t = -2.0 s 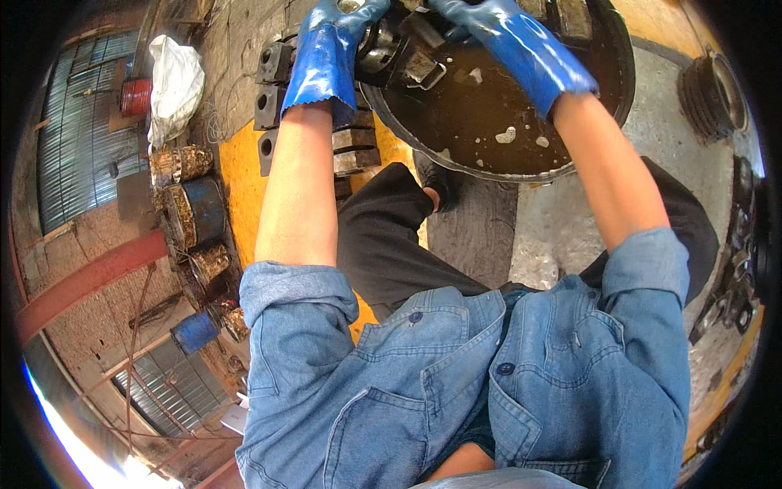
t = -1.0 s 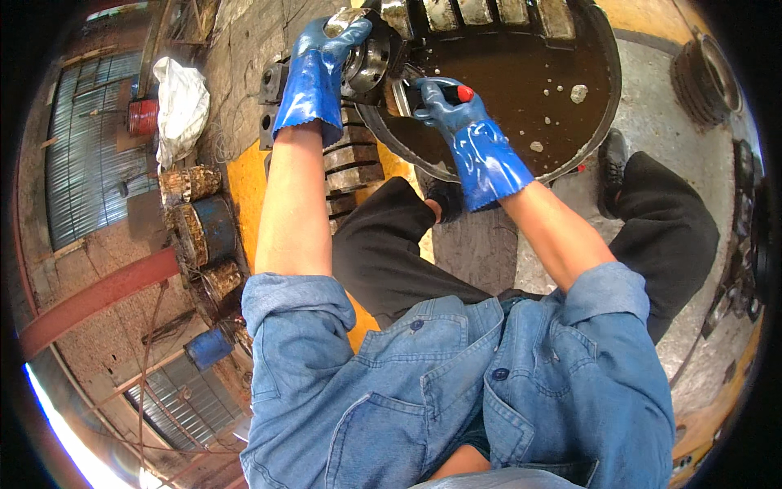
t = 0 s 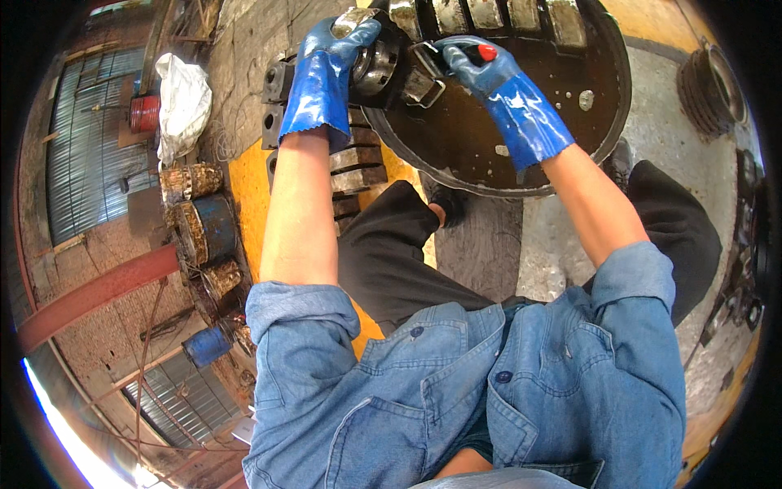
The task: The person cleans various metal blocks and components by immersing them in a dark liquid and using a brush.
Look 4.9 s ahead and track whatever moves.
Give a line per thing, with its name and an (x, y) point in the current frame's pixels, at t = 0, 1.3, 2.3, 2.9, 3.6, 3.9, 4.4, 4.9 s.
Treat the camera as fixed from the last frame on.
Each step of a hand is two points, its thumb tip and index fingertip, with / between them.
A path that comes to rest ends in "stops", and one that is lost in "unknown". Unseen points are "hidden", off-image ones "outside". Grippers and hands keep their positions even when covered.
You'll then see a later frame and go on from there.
paintbrush with red-tipped black handle: (442, 57) (437, 27) outside outside stops
square metal block with round bore: (376, 59) (373, 52) (368, 51) (376, 52) (406, 55) (460, 64) (565, 101) (525, 75)
left hand: (377, 20)/(373, 22) (368, 22)/(367, 18) (373, 26)/(347, 20) (371, 19)/(352, 12) (403, 30)/(372, 21) (449, 52)/(403, 30) (535, 100)/(499, 60) (475, 58)/(454, 49)
right hand: (446, 53)/(440, 47) (434, 20)/(428, 15) outside outside (412, 36)/(403, 44) (471, 70)/(457, 68) (546, 127)/(532, 115) (504, 112)/(484, 93)

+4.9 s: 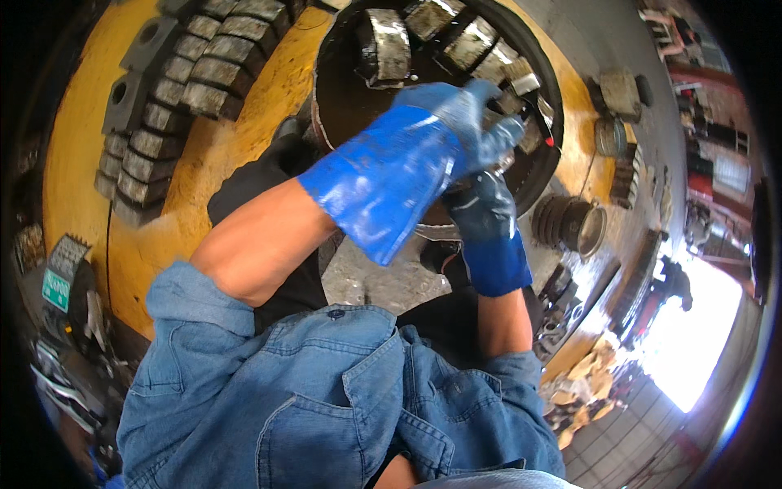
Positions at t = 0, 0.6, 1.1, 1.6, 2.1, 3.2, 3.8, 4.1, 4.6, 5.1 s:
square metal block with round bore: (489, 147) (450, 140) (471, 158) (613, 330) (569, 390) hidden hidden hidden hidden hidden
square metal block with round bore: (385, 49) (385, 49) (385, 49) (385, 49) (385, 49) (387, 47) (383, 73) (405, 119) (425, 123) (435, 119)
left hand: (514, 130)/(485, 94) (479, 94)/(466, 76) (465, 79)/(459, 73) (627, 366)/(649, 362) (642, 222)/(671, 198) (394, 57)/(362, 41) (385, 61)/(351, 73) (411, 112)/(403, 102) (419, 160)/(402, 93) (415, 152)/(424, 98)
right hand: (477, 172)/(461, 137) (477, 178)/(452, 126) (514, 221)/(494, 224) (600, 306)/(599, 296) (618, 262)/(625, 257) (545, 191)/(550, 178) (540, 189)/(549, 174) (525, 177)/(533, 164) (523, 157)/(543, 149) (534, 125)/(548, 125)

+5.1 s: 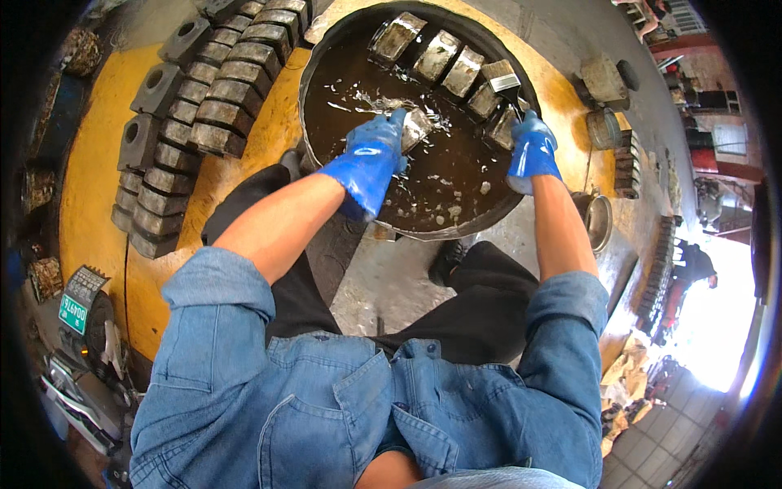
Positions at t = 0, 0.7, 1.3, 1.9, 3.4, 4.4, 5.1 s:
paintbrush with red-tipped black handle: (512, 98) (467, 136) (421, 177) (401, 192) (385, 167) (462, 166) (406, 164)
square metal block with round bore: (411, 128) (402, 130) (402, 124) (411, 128) hidden (429, 154) (392, 131)
left hand: (398, 163)/(399, 112) (374, 154)/(374, 121) (374, 144)/(378, 108) (387, 142)/(392, 118) (378, 88)/(378, 94) (408, 157)/(421, 120) (393, 133)/(392, 116)
right hand: (511, 120)/(525, 117) (460, 192)/(459, 195) (423, 181)/(423, 168) (400, 200)/(396, 187) (383, 144)/(385, 137) (460, 154)/(453, 154) (406, 198)/(395, 189)

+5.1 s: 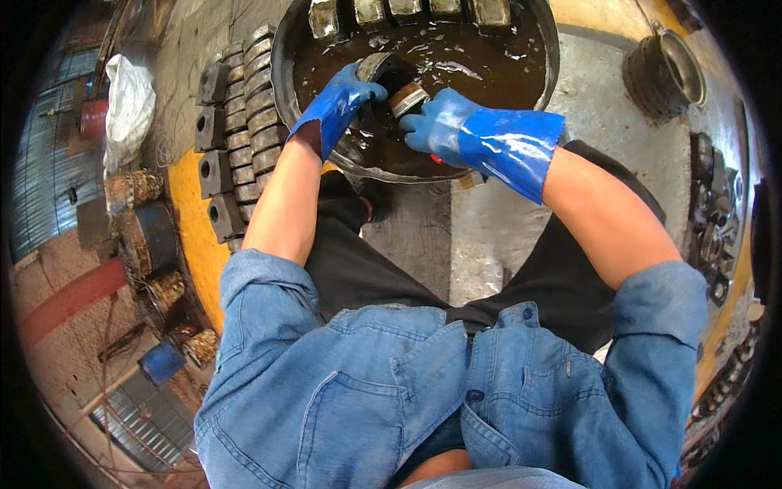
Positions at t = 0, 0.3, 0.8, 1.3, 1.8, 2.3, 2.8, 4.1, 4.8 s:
paintbrush with red-tipped black handle: (413, 110) (399, 102) (383, 88) (385, 84) (382, 114) (380, 84) (371, 90) (386, 89) (380, 86)
square metal block with round bore: (385, 88) (382, 87) (373, 91) (367, 89) (362, 93) (360, 90) (356, 95) stops
left hand: (384, 90)/(382, 74) (386, 80)/(391, 77) (349, 68)/(353, 71) (350, 62)/(360, 77) (337, 69)/(339, 78) (335, 69)/(333, 78) (335, 78)/(330, 82) (336, 72)/(342, 82) (334, 88)/(343, 75)
right hand: (437, 141)/(422, 139) (410, 132)/(409, 128) (382, 93)/(381, 91) (396, 67)/(385, 67) (401, 144)/(381, 139) (377, 85)/(375, 78) (380, 74)/(374, 75) (395, 78)/(392, 81) (396, 74)/(389, 73)

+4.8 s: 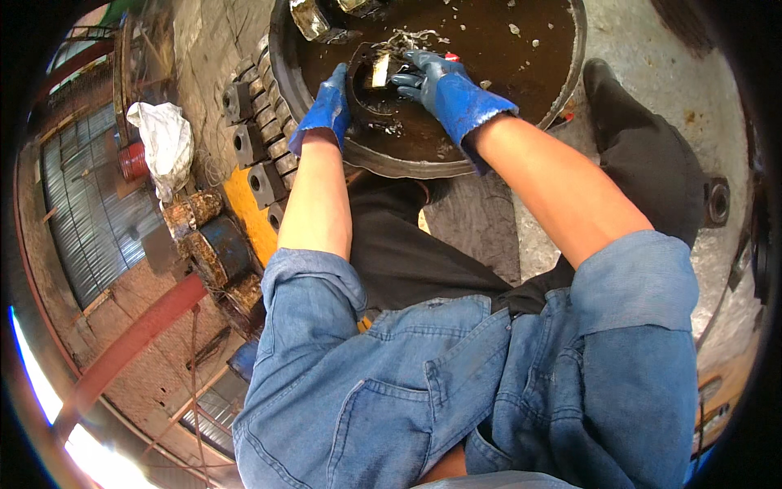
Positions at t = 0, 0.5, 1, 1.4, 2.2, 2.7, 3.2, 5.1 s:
paintbrush with red-tipped black handle: (397, 67) (386, 77) (385, 71) (380, 71) (397, 62) (381, 75) (396, 93) (390, 65)
square metal block with round bore: (375, 83) (376, 78) (378, 73) (373, 75) (377, 79) (377, 83) (378, 78) (389, 74)
left hand: (350, 81)/(357, 64) (341, 66)/(361, 70) (351, 61)/(365, 68) (348, 58)/(369, 65) (344, 93)/(352, 67) (345, 64)/(362, 69) (345, 64)/(366, 70) (354, 61)/(378, 64)
right hand: (410, 50)/(403, 50) (387, 92)/(377, 88) (399, 108)/(382, 101) (393, 84)/(379, 71) (414, 47)/(405, 47) (386, 69)/(375, 71) (418, 115)/(394, 116) (385, 77)/(381, 77)

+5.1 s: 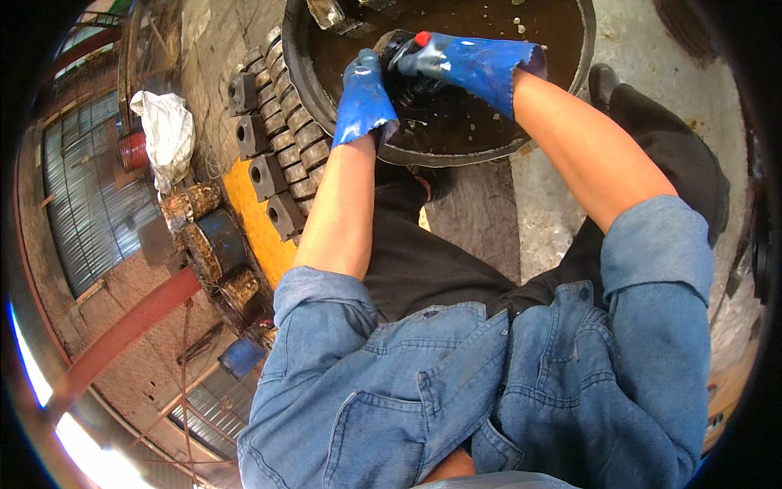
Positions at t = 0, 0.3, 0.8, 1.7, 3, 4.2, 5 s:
paintbrush with red-tipped black handle: (403, 56) (426, 87) (446, 89) (442, 50) (471, 44) (462, 37) (469, 42)
square metal block with round bore: (401, 66) (415, 57) (425, 52) (413, 49) (423, 42) (421, 38) (405, 49)
left hand: (367, 51)/(390, 56) (392, 53)/(388, 51) (402, 47)/(402, 50) (385, 50)/(395, 47) (437, 80)/(404, 40) (436, 74)/(409, 39) (413, 90)/(391, 49)
right hand: (398, 68)/(394, 68) (437, 101)/(421, 94) (454, 92)/(436, 80) (434, 65)/(434, 57) (451, 45)/(452, 51) (459, 62)/(447, 51) (461, 30)/(459, 34)

